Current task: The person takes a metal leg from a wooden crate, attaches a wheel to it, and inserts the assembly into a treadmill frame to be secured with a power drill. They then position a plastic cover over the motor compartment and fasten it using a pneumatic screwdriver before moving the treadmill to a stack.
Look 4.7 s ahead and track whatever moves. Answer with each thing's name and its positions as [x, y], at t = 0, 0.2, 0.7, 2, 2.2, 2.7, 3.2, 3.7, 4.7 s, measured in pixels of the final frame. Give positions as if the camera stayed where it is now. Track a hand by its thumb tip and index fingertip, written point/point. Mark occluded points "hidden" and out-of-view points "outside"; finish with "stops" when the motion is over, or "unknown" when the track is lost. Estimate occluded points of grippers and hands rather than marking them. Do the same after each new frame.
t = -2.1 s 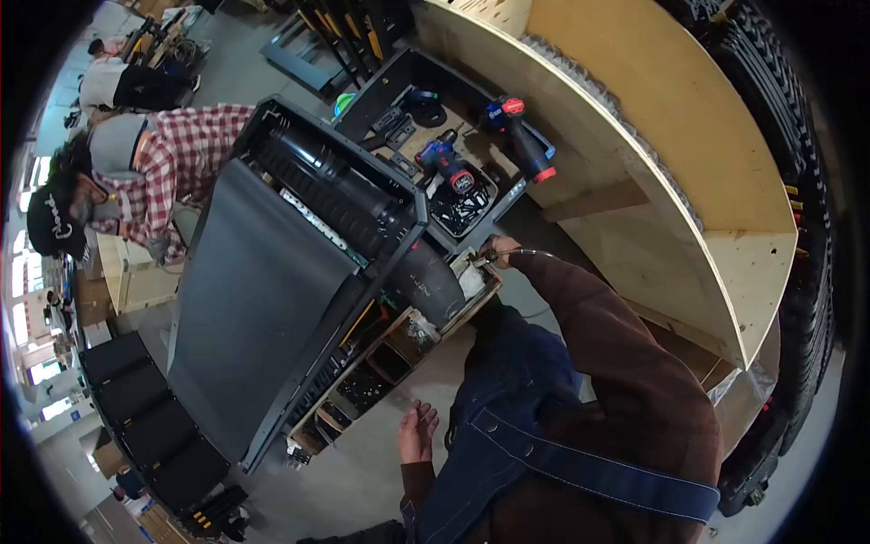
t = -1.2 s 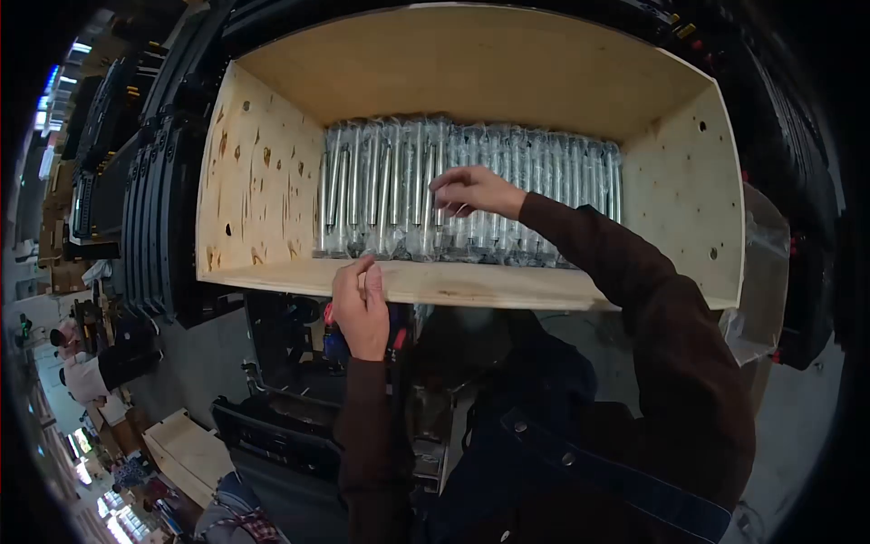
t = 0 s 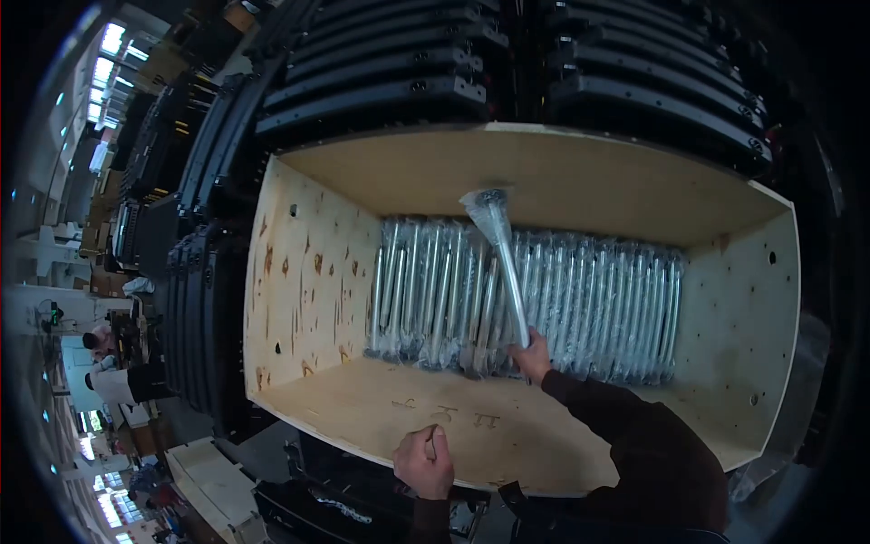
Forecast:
steel roller with black pulley: [508, 272] [469, 319] [546, 529] outside outside outside outside outside [254, 529]
clear bubble wrap sleeve: [487, 211] [427, 202] [580, 498] hidden hidden hidden hidden hidden hidden
black rubber drive belt loop: hidden hidden hidden hidden [337, 424] [304, 444] outside outside [225, 492]
left hand: [438, 430]/[432, 428] [432, 408]/[432, 390] outside/[552, 532] outside outside outside outside outside [267, 537]/[265, 538]
right hand: [509, 346]/[516, 333] [475, 438]/[479, 409] [623, 470]/[619, 460] [346, 479]/[346, 469] [348, 432]/[337, 422] [305, 441]/[303, 432] outside outside [223, 503]/[232, 491]

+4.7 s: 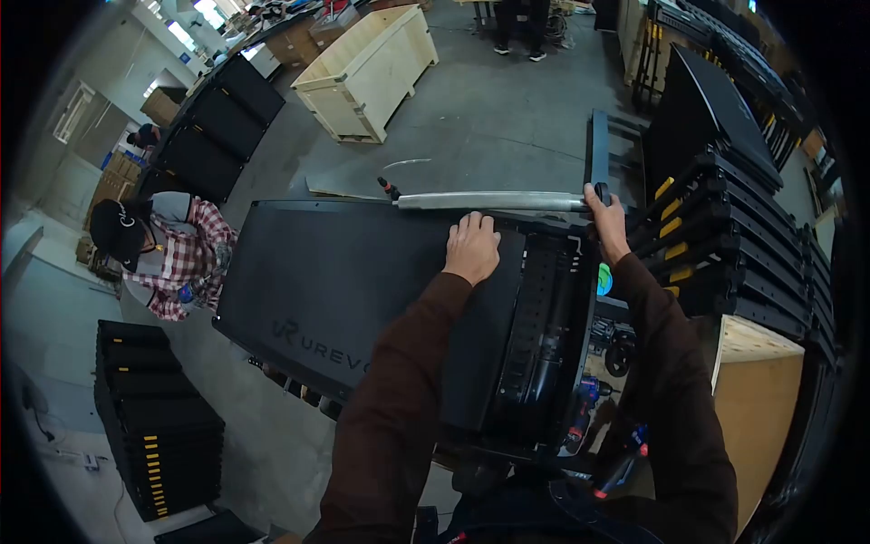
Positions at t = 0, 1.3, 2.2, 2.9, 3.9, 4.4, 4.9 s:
steel roller with black pulley: [500, 201] [461, 327] [516, 337] [490, 439] hidden hidden hidden
black rubber drive belt loop: [602, 194] [463, 213] [533, 228] hidden hidden [537, 232] [537, 232]
left hand: [497, 232]/[491, 224] [452, 447]/[450, 447] [495, 451]/[485, 454] [491, 445]/[483, 446] [429, 448]/[426, 450] [430, 448]/[423, 445] [416, 471]/[426, 469]
right hand: [587, 184]/[591, 199] [467, 206]/[487, 221] [544, 218]/[553, 233] [546, 434]/[547, 425] [554, 460]/[561, 454] [538, 496]/[541, 496] [436, 495]/[439, 487]

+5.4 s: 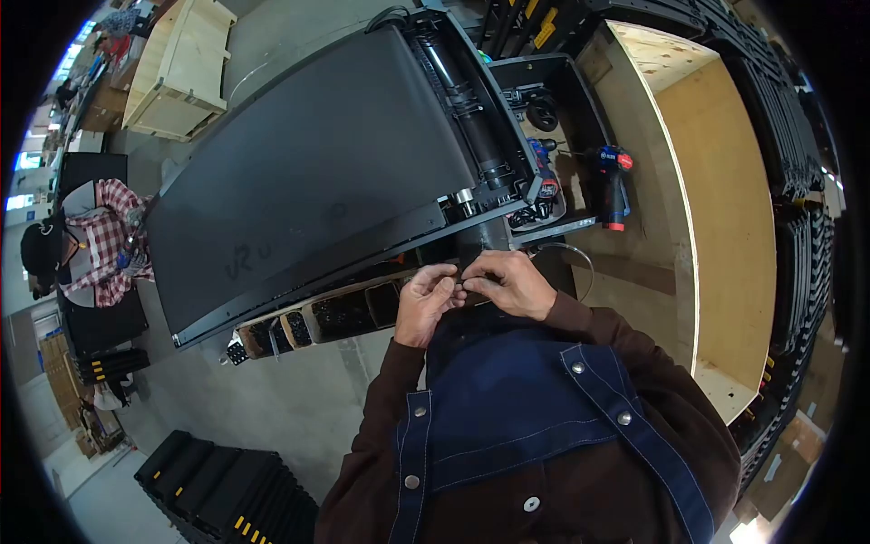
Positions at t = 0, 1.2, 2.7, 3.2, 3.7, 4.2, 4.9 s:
blue cordless drill with long bit: [613, 174] [613, 174] [620, 204] [619, 185] [606, 160] [607, 162] [652, 157]
small metal bolt: [458, 279] [479, 190] [496, 192] [493, 190] [491, 188] hidden hidden
left hand: [447, 275]/[454, 270] [467, 200]/[469, 187] [463, 202]/[476, 191] [462, 200]/[476, 190] [463, 194]/[470, 189] [472, 170]/[489, 153] [433, 213]/[411, 183]
right hand: [471, 283]/[471, 277] [493, 199]/[491, 195] [615, 231]/[607, 210] [613, 210]/[609, 204] [605, 184]/[601, 184] [609, 187]/[601, 177] [641, 179]/[641, 163]

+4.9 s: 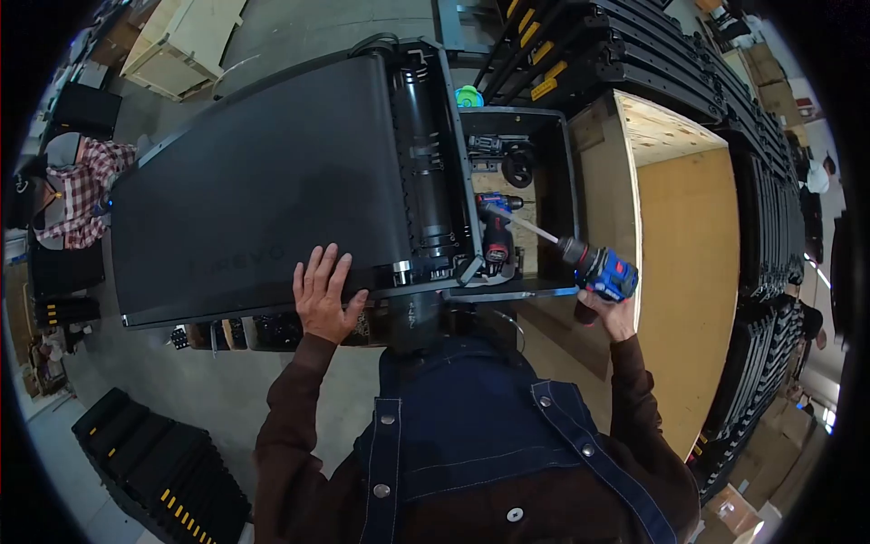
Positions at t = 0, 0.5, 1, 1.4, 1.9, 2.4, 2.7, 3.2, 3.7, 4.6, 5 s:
blue cordless drill with long bit: [604, 275] [568, 240] [558, 241] stops
blue cordless drill with short bit: [496, 222] [496, 222] [506, 210] [527, 245] [537, 370] [479, 405] [496, 388] [572, 340] [595, 310] [623, 297] [634, 289]
small screw: hidden hidden hidden hidden hidden [368, 362] [406, 354] [501, 295] [539, 269] [577, 239] [588, 233]
left hand: [363, 288]/[347, 256] [365, 287]/[349, 254] [346, 290]/[332, 263] [317, 333]/[312, 326] [324, 329]/[317, 325] [353, 362]/[359, 348] [387, 354]/[399, 343] [490, 284]/[496, 287] [529, 259]/[532, 260] [522, 267]/[517, 269] [525, 265]/[521, 265]
right hand: [584, 292]/[590, 276] [557, 250]/[569, 247] [484, 226]/[511, 207] [530, 258]/[534, 233] [516, 382]/[528, 347] [469, 416]/[468, 379] [478, 410]/[474, 375] [562, 359]/[561, 317] [574, 338]/[571, 310] [599, 316]/[600, 293] [607, 303]/[609, 283]

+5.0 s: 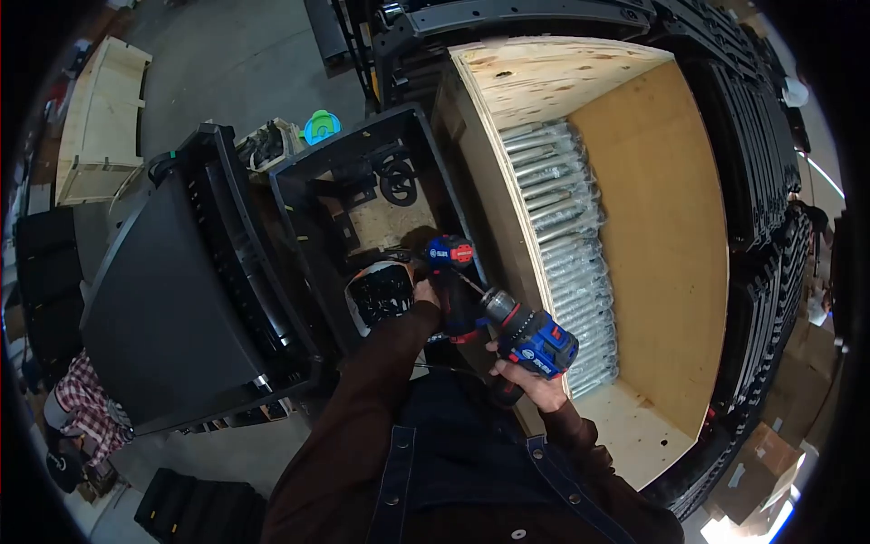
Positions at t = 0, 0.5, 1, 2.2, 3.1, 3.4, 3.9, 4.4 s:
blue cordless drill with short bit: [534, 343] [534, 336] [517, 313] [253, 155] [179, 146] [181, 149] [350, 260] [401, 271]
small screw: [459, 275] [464, 270] [418, 231] hidden hidden hidden hidden hidden
small black plastic cover piece: hidden [423, 281] [198, 251] [223, 196] [227, 196] [226, 199] hidden hidden
left hand: [444, 287]/[441, 286] [427, 298]/[415, 277] [210, 268]/[204, 265] [242, 201]/[209, 187] [242, 198]/[213, 186] [241, 202]/[211, 188] [211, 308]/[181, 288] [216, 398]/[191, 385]
right hand: [499, 365]/[502, 335] [500, 361]/[501, 329] [482, 349]/[480, 313] [263, 209]/[248, 169] [197, 163]/[200, 151] [220, 165]/[215, 156] [354, 289]/[373, 240] [381, 290]/[389, 264]

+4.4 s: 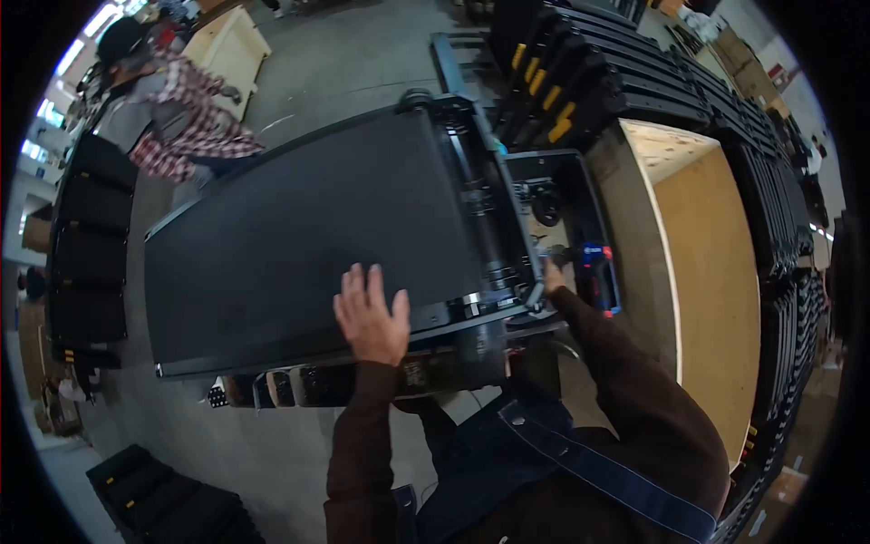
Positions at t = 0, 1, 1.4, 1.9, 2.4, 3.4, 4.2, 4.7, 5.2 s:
black treadmill deck: [340, 245] [305, 247] [332, 237] [236, 302] [127, 389] [109, 405] [89, 408] [95, 435] [88, 443]
left hand: [399, 295]/[374, 270] [271, 181]/[259, 159] [256, 142]/[254, 160] [51, 324]/[67, 321] unknown
right hand: [530, 275]/[539, 256] [429, 334]/[404, 320] [422, 328]/[388, 308] [338, 331]/[314, 336] [251, 391]/[247, 404] [138, 399]/[141, 410] [86, 394]/[88, 401] [79, 413]/[80, 416] [77, 441]/[79, 445]

